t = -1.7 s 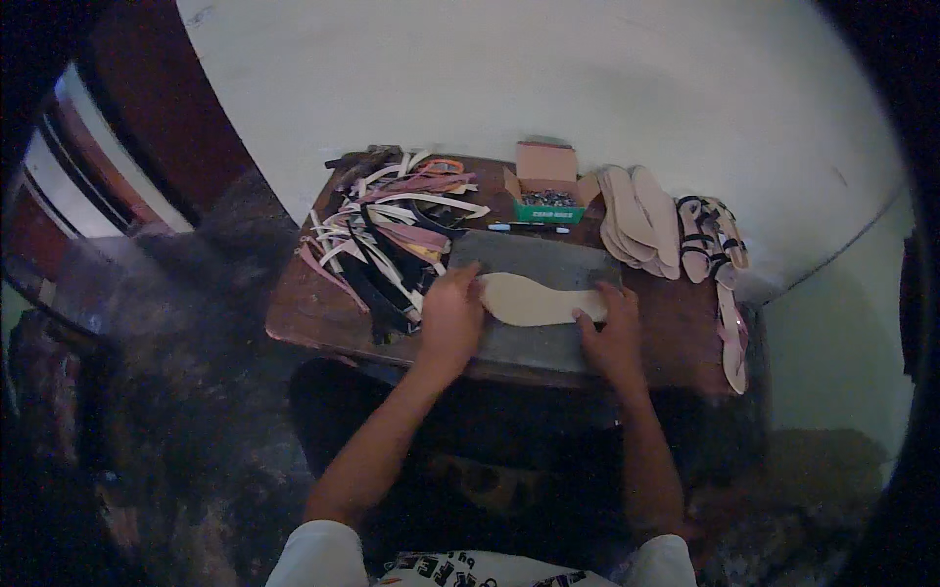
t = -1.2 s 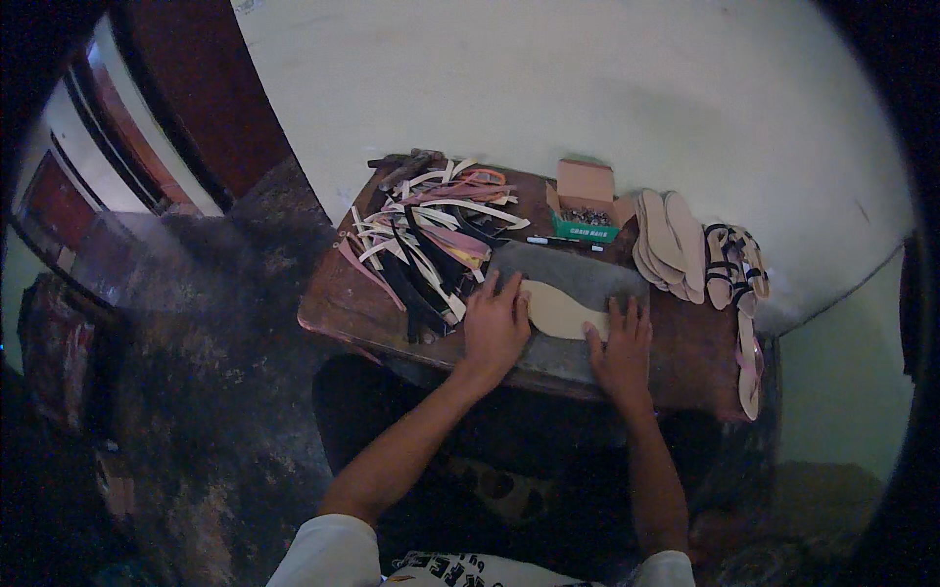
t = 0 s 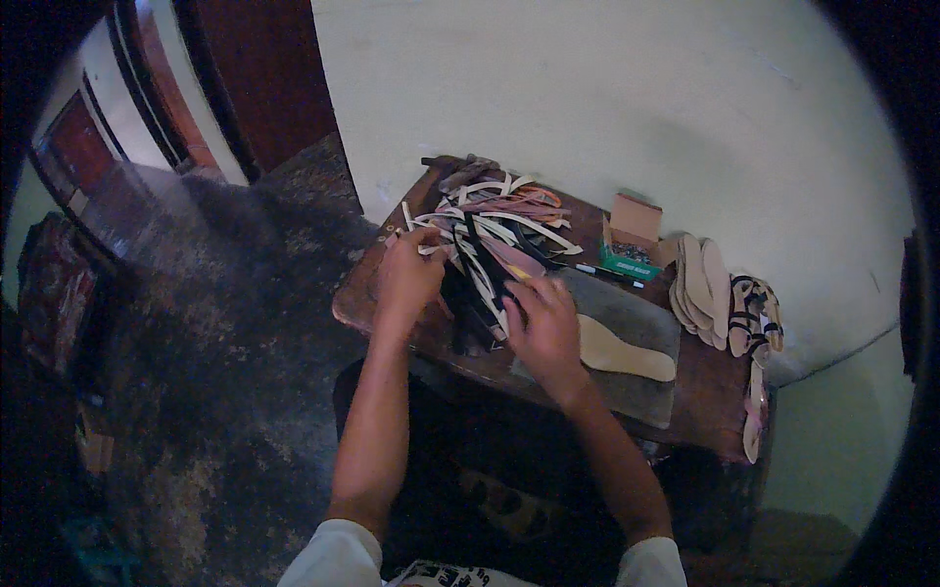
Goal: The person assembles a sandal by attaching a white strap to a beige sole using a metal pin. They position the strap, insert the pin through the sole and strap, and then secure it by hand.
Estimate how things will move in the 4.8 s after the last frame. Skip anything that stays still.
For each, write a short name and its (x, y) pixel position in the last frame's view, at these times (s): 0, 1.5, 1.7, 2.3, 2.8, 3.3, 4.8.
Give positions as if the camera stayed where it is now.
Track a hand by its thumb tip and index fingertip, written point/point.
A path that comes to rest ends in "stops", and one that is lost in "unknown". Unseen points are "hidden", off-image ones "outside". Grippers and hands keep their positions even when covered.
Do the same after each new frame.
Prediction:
beige sandal sole: (617, 354) (617, 354) (617, 354) (617, 354) (502, 316) (474, 312) (516, 374)
white sandal strap: hidden (511, 209) (519, 199) (546, 260) (525, 277) (504, 278) (506, 294)
left hand: (444, 250)/(434, 236) (452, 208)/(454, 195) (467, 213)/(466, 201) (503, 295)/(514, 276) (473, 320)/(474, 291) (462, 342)/(434, 294) (471, 301)/(464, 292)
right hand: (509, 307)/(512, 289) (572, 232)/(561, 217) (563, 241)/(564, 224) (576, 296)/(575, 289) (560, 321)/(564, 304) (519, 327)/(531, 306) (528, 315)/(532, 307)

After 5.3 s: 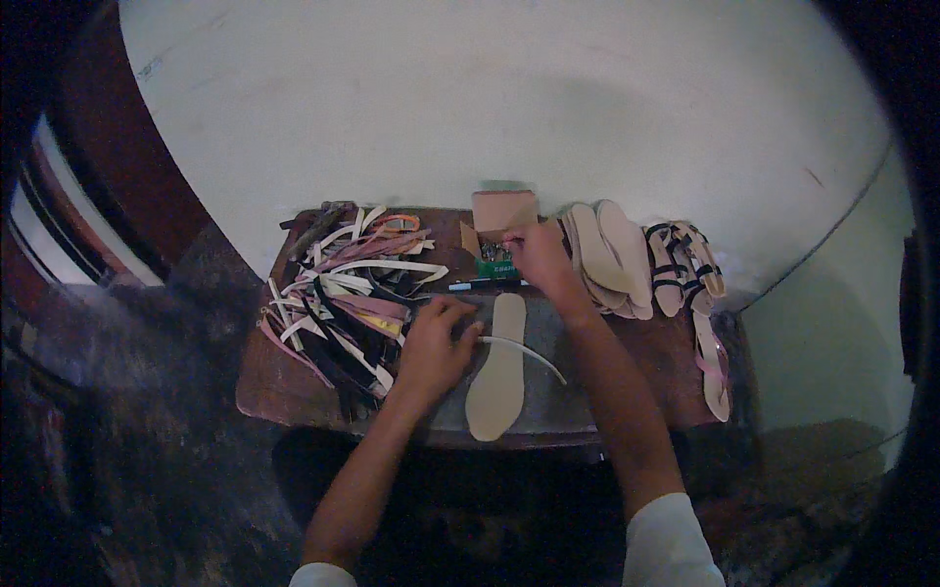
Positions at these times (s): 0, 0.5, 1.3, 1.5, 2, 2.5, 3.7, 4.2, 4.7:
handful of metal pins: hidden hidden hidden hidden hidden (547, 261) (562, 344) stops
left hand: (478, 328)/(470, 311) (488, 338)/(484, 319) (493, 337)/(487, 318) (490, 331)/(484, 311) (488, 332)/(480, 310) (489, 332)/(484, 310) (488, 364)/(480, 340) (488, 361)/(484, 341) (525, 372)/(528, 356)
right hand: (507, 246)/(508, 239) (519, 250)/(515, 247) (534, 255)/(533, 245) (531, 252)/(536, 244) (530, 259)/(530, 255) (538, 255)/(539, 251) (581, 353)/(576, 337) (579, 341)/(578, 331) (566, 348)/(568, 335)

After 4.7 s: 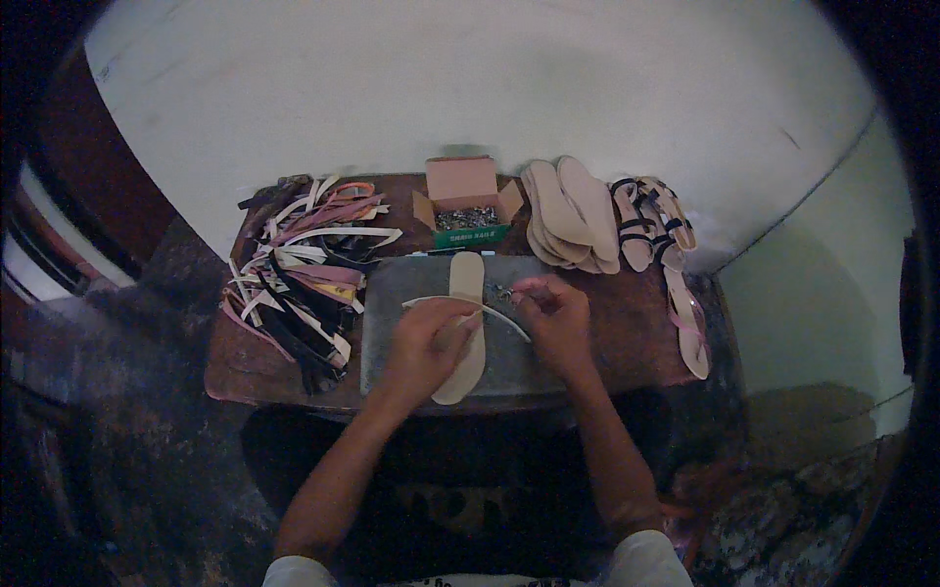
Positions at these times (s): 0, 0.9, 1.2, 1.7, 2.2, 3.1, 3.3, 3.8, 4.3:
beige sandal sole: (468, 332) (468, 332) (468, 332) (468, 332) (468, 332) (447, 348) stops
white sandal strap: (470, 302) (477, 306) (479, 305) (467, 294) (417, 225) (466, 257) (423, 238) (395, 251) (383, 252)
left hand: (472, 325)/(473, 309) (452, 320)/(453, 305) (451, 319)/(451, 302) (430, 301)/(431, 293) (406, 284)/(403, 286) (427, 314)/(428, 312) (425, 307)/(427, 304) stops
right hand: (516, 300)/(517, 286) (523, 306)/(527, 299) (532, 298)/(536, 292) (501, 311)/(502, 303) (489, 315)/(489, 303) (479, 330)/(476, 320) (481, 326)/(478, 317) (482, 322)/(477, 310) (479, 314)/(470, 305)

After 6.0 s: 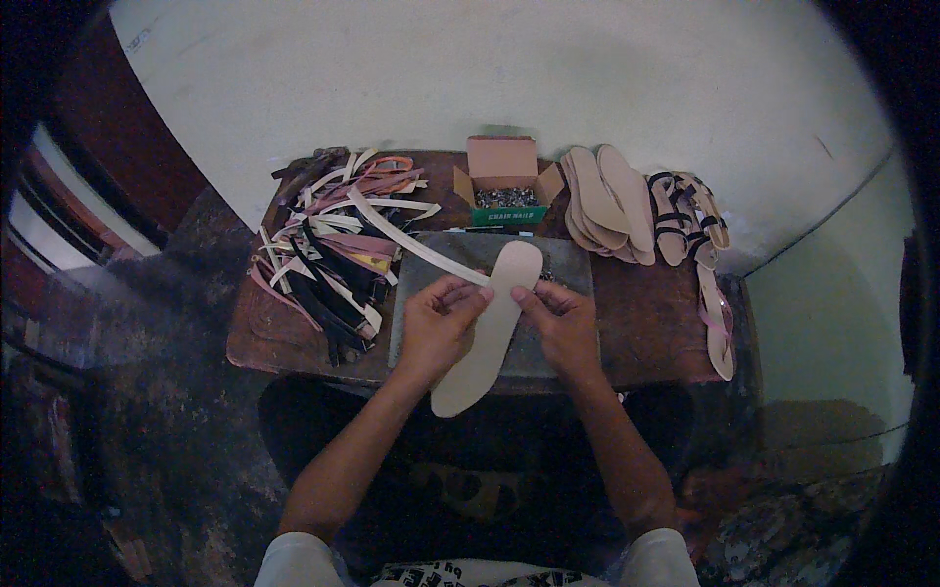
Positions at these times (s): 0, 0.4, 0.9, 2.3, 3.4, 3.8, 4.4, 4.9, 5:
beige sandal sole: (489, 329) (494, 328) (494, 328) (494, 340) (497, 344) (498, 344) (498, 345) (503, 349) (503, 351)
white sandal strap: (416, 248) (413, 251) (412, 250) (455, 295) (451, 295) (453, 296) (462, 300) (475, 309) (476, 313)
left hand: (484, 292)/(486, 291) (465, 276)/(484, 283) (474, 280)/(488, 290) (499, 299)/(496, 301) (498, 305)/(499, 298) (499, 307)/(499, 298) (502, 307)/(498, 297) (510, 315)/(505, 303) (512, 319)/(508, 307)
right hand: (516, 292)/(513, 286) (521, 290)/(518, 282) (520, 292)/(518, 283) (520, 305)/(520, 295) (516, 313)/(518, 301) (516, 314)/(518, 300) (517, 315)/(518, 301) (525, 320)/(532, 259) (529, 324)/(534, 262)

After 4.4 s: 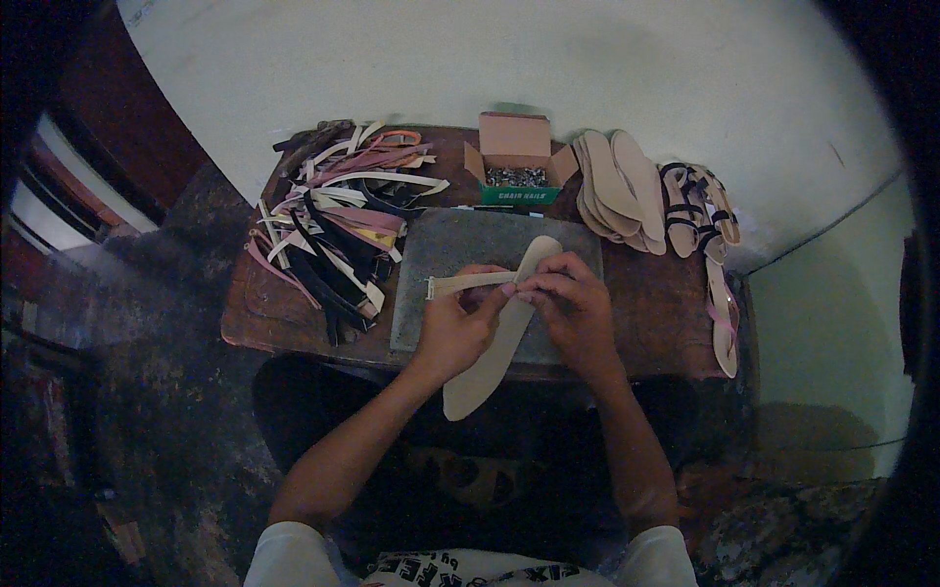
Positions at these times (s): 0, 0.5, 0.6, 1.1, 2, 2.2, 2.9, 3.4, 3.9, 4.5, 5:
white sandal strap: (468, 280) (482, 290) (483, 294) (487, 306) (475, 279) (472, 286) (482, 286) (469, 259) (470, 314) (468, 337) (464, 278)
left hand: (510, 289)/(507, 279) (518, 297)/(513, 285) (521, 302)/(516, 290) (521, 316)/(524, 300) (505, 319)/(510, 305) (506, 317)/(511, 306) (509, 318)/(508, 308) stops
right hand: (526, 298)/(528, 284) (535, 304)/(546, 240) (539, 308)/(547, 243) (540, 325)/(542, 291) (532, 326)/(533, 306) (528, 326)/(531, 307) (526, 323)/(529, 306) (528, 322)/(529, 303) (526, 319)/(527, 304) (525, 314)/(526, 301) (533, 315)/(535, 296)

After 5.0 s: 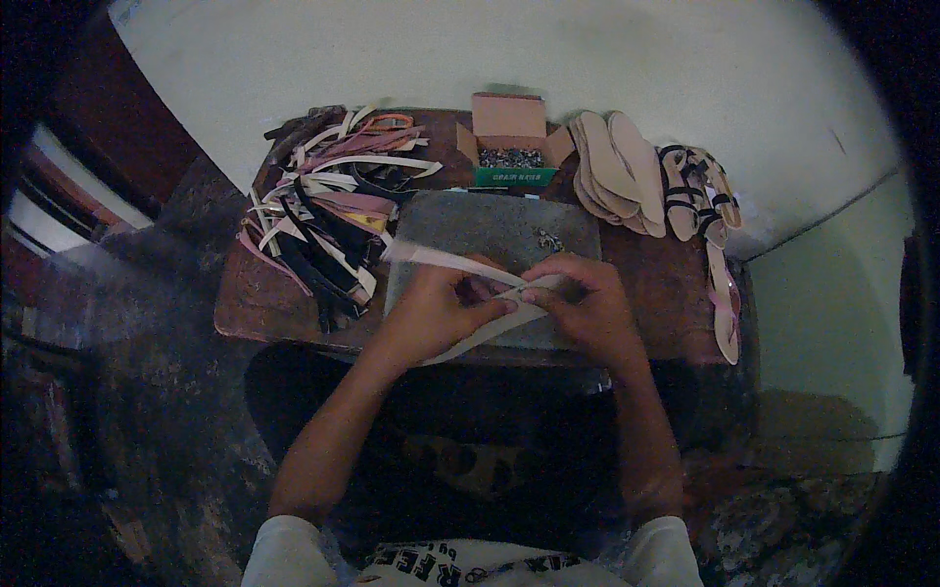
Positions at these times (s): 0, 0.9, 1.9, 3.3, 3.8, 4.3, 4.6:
beige sandal sole: (495, 323) (469, 248) (472, 284) (484, 290) (481, 295) (475, 292) (466, 289)
white sandal strap: (457, 261) (498, 331) (457, 261) (480, 348) (490, 354) (428, 307) (431, 265)
left hand: (510, 305)/(505, 289) (489, 303)/(496, 294) (500, 285)/(499, 271) (499, 299)/(505, 273) (496, 292)/(499, 274) (499, 274)/(497, 258) (492, 279)/(491, 263)

